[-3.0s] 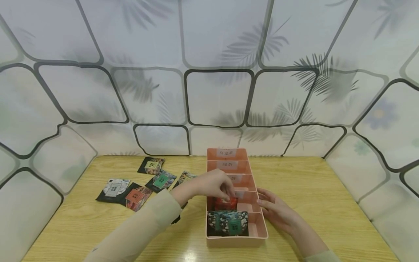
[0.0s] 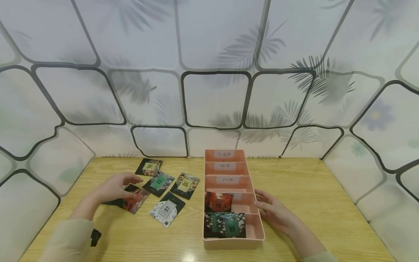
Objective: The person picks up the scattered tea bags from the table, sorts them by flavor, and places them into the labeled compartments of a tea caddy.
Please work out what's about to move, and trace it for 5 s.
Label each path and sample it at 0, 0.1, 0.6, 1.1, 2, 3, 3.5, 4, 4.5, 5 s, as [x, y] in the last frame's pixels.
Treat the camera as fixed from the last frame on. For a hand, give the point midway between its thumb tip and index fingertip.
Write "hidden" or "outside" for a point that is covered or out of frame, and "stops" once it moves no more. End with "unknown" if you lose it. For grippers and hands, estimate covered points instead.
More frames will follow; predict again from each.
red and black tea bag: [134, 199] [134, 199] [133, 196] [133, 197] [130, 203] [159, 170] [191, 166] [214, 173] [226, 181] [234, 188]
left hand: [141, 189] [139, 190] [137, 191] [138, 193] [131, 194] [153, 165] [183, 160] [205, 166] [216, 175] [223, 182]

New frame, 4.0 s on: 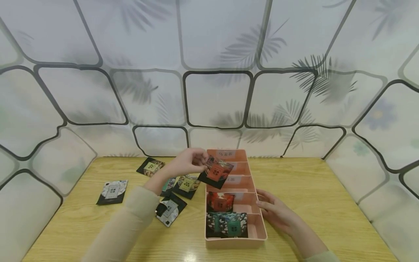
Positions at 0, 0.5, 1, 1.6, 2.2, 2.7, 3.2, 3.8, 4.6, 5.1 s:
red and black tea bag: [216, 172] [227, 180] [235, 187] [237, 196] [235, 196] [236, 200] [235, 201] [239, 200] [232, 201] [233, 202]
left hand: [207, 166] [218, 175] [225, 182] [230, 185] [234, 184] [232, 189] [236, 188] [233, 188] [227, 190] [223, 184]

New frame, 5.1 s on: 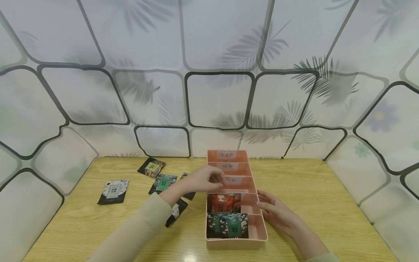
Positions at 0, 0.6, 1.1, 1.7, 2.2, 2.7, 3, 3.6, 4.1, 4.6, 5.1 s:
white and black tea bag: [114, 191] [114, 191] [114, 191] [114, 191] [114, 191] [114, 191] [114, 191] [116, 192] [117, 192] [121, 185] [124, 176]
left hand: [224, 185] [199, 172] [175, 168] [144, 164] [123, 168] [108, 174] [102, 179] [107, 185] [106, 185] [105, 181] [108, 171]

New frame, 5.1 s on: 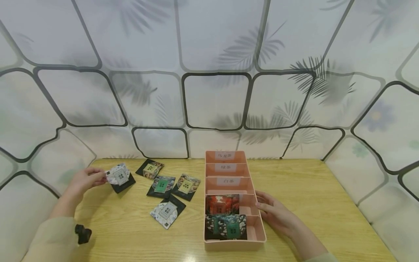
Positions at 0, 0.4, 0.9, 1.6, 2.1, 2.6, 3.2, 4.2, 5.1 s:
white and black tea bag: [120, 178] [126, 169] [155, 161] [198, 167] [217, 171] [223, 177] [220, 182] stops
left hand: [105, 172] [114, 162] [144, 153] [188, 156] [207, 161] [214, 167] [211, 171] [208, 176] [199, 171]

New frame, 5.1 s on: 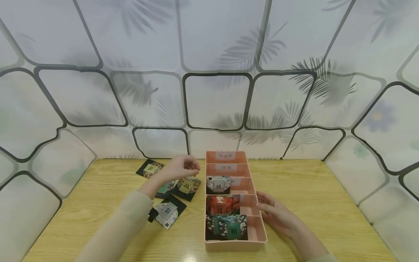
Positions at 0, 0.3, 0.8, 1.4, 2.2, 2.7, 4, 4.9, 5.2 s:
white and black tea bag: [168, 212] [168, 212] [168, 212] [168, 212] [169, 213] [167, 213] [165, 213] [172, 195] [178, 182]
left hand: [199, 171] [187, 174] [167, 185] [150, 202] [157, 212] [158, 213] [157, 206] [167, 184] [176, 170]

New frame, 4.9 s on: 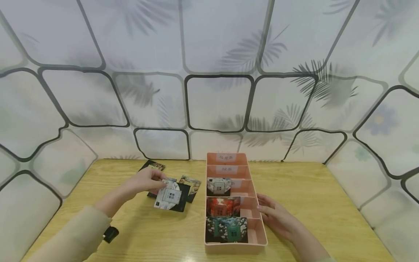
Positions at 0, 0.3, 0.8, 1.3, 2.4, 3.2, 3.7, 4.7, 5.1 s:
white and black tea bag: [172, 196] [178, 183] [202, 170] [224, 174] [226, 187] stops
left hand: [167, 184] [176, 171] [203, 157] [227, 163] [234, 181] [236, 179] [232, 174] [199, 164] [188, 165]

